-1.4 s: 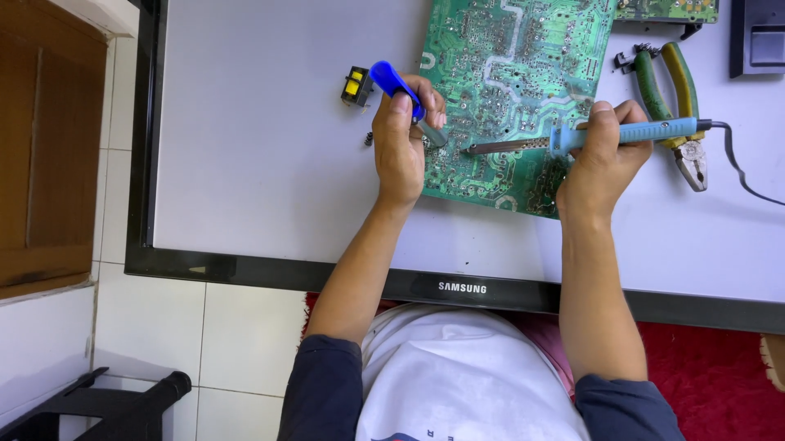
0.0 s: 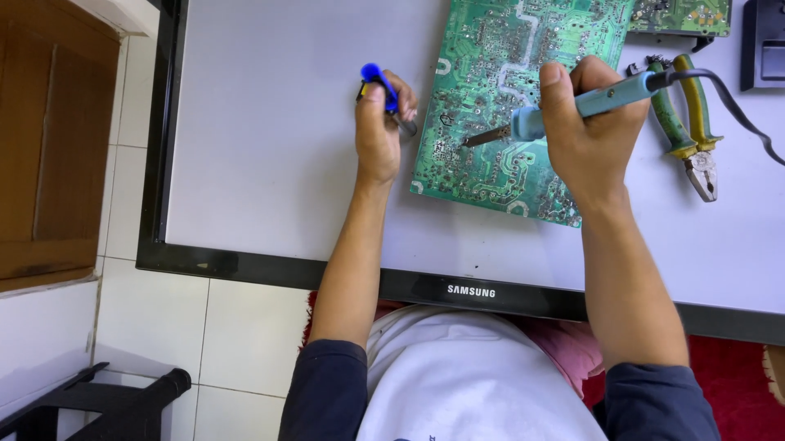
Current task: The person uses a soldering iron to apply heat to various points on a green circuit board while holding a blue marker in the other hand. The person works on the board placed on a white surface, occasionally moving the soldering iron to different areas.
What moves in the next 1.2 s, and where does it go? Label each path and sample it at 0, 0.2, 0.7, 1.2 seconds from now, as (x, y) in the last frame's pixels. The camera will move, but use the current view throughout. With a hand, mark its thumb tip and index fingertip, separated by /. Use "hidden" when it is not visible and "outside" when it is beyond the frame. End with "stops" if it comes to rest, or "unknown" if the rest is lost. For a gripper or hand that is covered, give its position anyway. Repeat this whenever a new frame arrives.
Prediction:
light blue soldering iron: (567, 110) (547, 100) (525, 93) (517, 101)
left hand: (381, 87)/(401, 108) (391, 80)/(411, 92) (377, 83)/(399, 95) (381, 88)/(402, 97)
right hand: (550, 65)/(574, 116) (519, 54)/(557, 113) (494, 51)/(545, 104) (493, 67)/(535, 111)

